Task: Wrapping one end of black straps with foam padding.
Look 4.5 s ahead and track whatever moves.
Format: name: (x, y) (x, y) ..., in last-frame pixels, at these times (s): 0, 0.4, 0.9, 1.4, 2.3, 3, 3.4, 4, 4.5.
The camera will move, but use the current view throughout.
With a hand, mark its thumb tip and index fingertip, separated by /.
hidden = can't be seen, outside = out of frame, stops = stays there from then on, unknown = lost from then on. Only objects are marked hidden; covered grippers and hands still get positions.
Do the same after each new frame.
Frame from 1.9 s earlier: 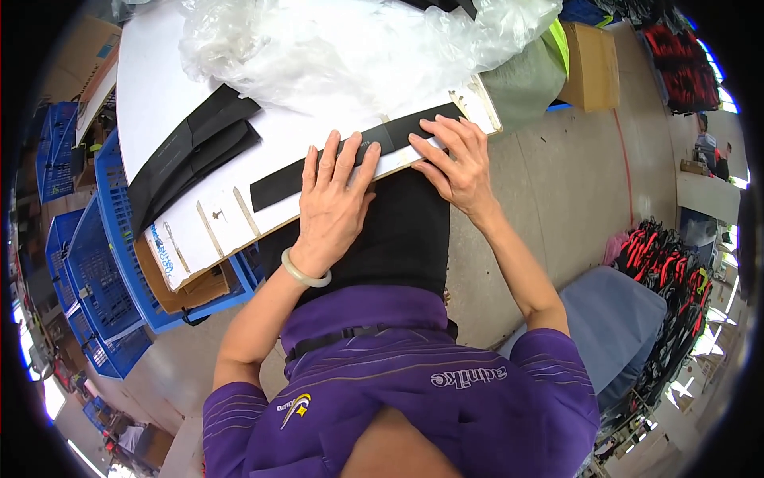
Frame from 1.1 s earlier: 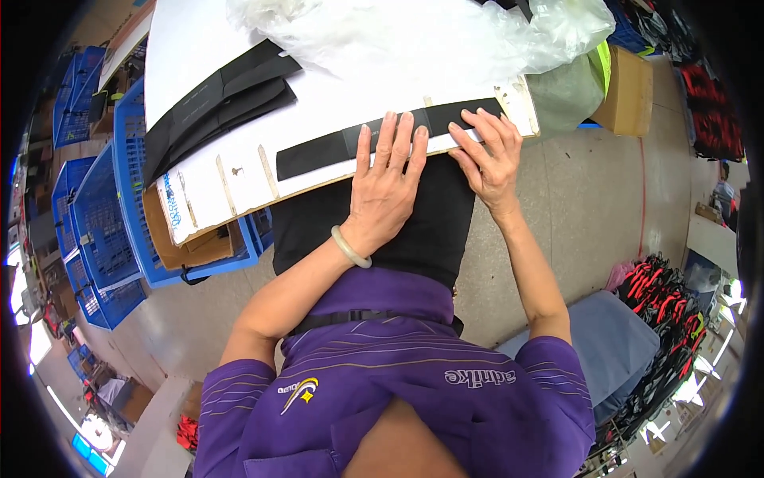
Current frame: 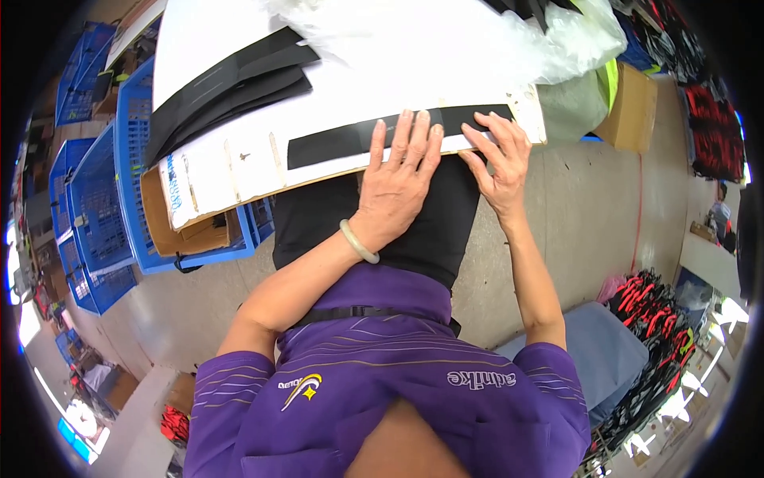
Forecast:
black strap with sleeve: (400, 130) (394, 129) (388, 134) (389, 133) (383, 161) (218, 82) (204, 91) stops
black strap with sleeve: hidden hidden hidden hidden hidden hidden (339, 3) (327, 43) (321, 44)
left hand: (421, 168)/(437, 131) (436, 174)/(446, 136) (440, 173)/(448, 131) (441, 179)/(449, 133) (417, 167)/(437, 151) (280, 89)/(258, 51) outside (311, 12)/(343, 24) (335, 9)/(355, 31)
right hand: (463, 153)/(467, 129) (403, 141)/(400, 118) (320, 148)/(328, 137) (313, 148)/(319, 138) (457, 53)/(449, 52) outside (392, 18)/(400, 14) (388, 87)/(392, 74) (366, 109)/(381, 71)

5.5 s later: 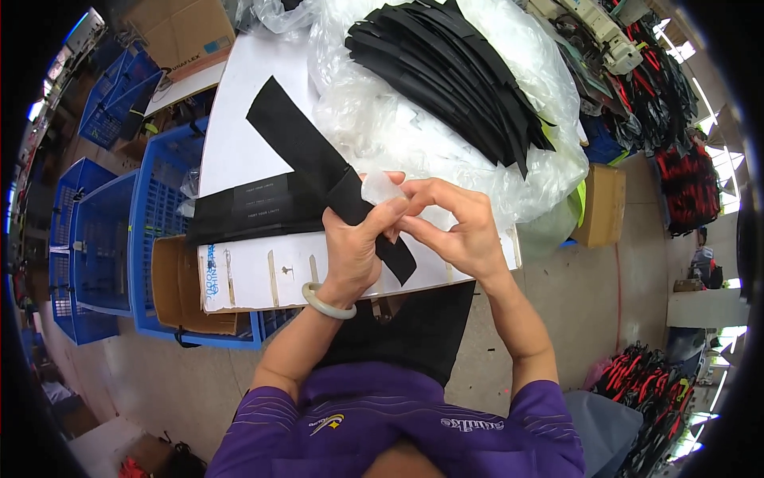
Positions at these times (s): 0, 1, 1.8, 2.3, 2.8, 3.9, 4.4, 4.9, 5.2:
black strap with sleeve: (353, 206) (332, 215) (336, 214) (342, 220) (350, 222) (398, 256) (371, 230) (396, 240) (407, 236)
white foam padding piece: (403, 201) (402, 266) (400, 260) (381, 268) hidden (386, 266) hidden hidden hidden
left hand: (402, 199)/(393, 179) (303, 154)/(332, 180) (302, 168)/(336, 191) (304, 179)/(348, 197) (315, 173)/(354, 195) (443, 269)/(415, 273) (379, 205)/(414, 220) (382, 206)/(430, 205) (419, 233)/(430, 213)
right hand: (404, 222)/(415, 211) (407, 268)/(421, 263) (399, 273)/(414, 253) (385, 269)/(392, 259) (385, 257)/(398, 248) (430, 278)/(432, 263) (441, 281)/(433, 255) (442, 268)/(449, 264) (437, 280)/(442, 272)

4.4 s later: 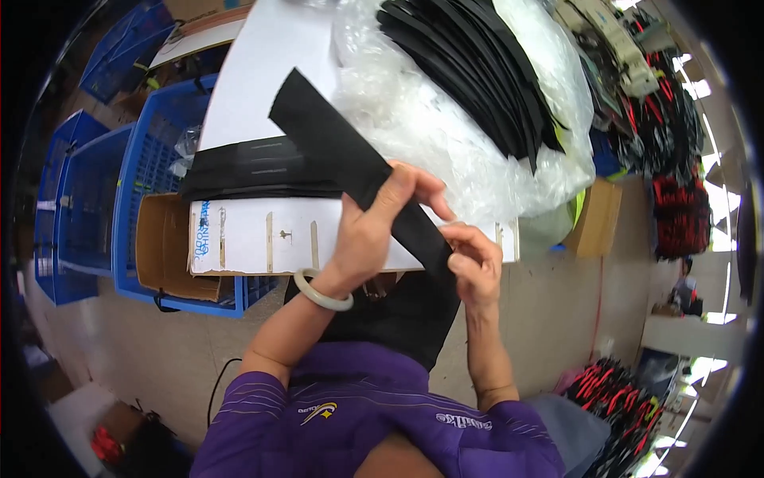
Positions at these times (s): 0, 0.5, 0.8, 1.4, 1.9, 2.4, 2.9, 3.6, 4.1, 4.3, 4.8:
black strap with sleeve: (388, 197) (418, 212) (432, 211) (426, 240) (418, 243) (415, 243) (413, 242) (414, 244) (408, 244) (406, 244) (415, 244)
left hand: (407, 169)/(437, 191) (405, 173)/(445, 181) (437, 206)/(446, 190) (400, 271)/(426, 240) (416, 269)/(436, 244) (418, 267)/(437, 244) (419, 268)/(439, 243) (434, 271)/(448, 244) (436, 276)/(450, 247) (436, 276)/(448, 246) (422, 277)/(437, 246)
right hand: (449, 259)/(443, 232) (449, 247)/(455, 244) (442, 258)/(447, 251) (455, 267)/(463, 247) (451, 269)/(458, 250) (456, 267)/(462, 250) (456, 266)/(462, 250) (346, 247)/(349, 235) (341, 242)/(349, 238) (332, 241)/(341, 237) (319, 245)/(328, 241)

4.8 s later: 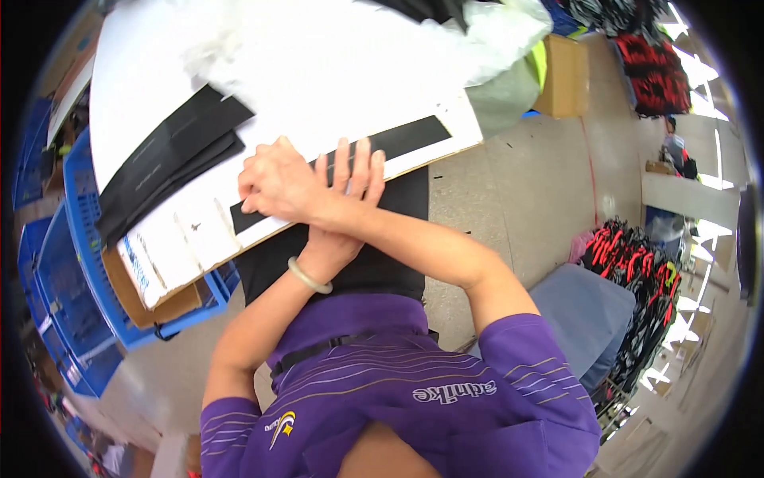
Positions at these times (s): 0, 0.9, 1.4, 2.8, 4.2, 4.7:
black strap with sleeve: (344, 165) (253, 164) (158, 151) stops
black strap with sleeve: hidden hidden hidden (303, 124) (211, 128) (246, 131)
left hand: (373, 197)/(377, 155) (263, 163)/(281, 113) (181, 151)/(170, 123) (280, 81)/(313, 79) (200, 77)/(216, 105) (251, 85)/(258, 102)
right hand: (247, 210)/(253, 201) (432, 98)/(427, 98) outside (353, 162)/(359, 162) (375, 21)/(382, 13) (377, 26)/(380, 19)

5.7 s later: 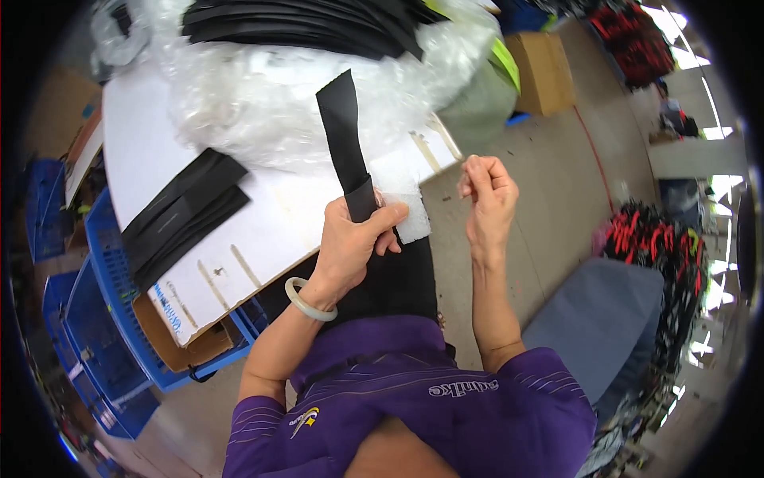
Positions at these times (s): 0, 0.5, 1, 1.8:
black strap with sleeve: (368, 215) (416, 231) (420, 246) (407, 250)
white foam padding piece: (403, 206) (446, 224) (451, 244) (441, 261)
left hand: (406, 207)/(388, 220) (449, 236)/(440, 243) (452, 250)/(438, 255) (436, 269)/(426, 269)
right hand: (469, 167)/(462, 170) (468, 203)/(464, 212) (481, 213)/(479, 201) (467, 228)/(471, 227)

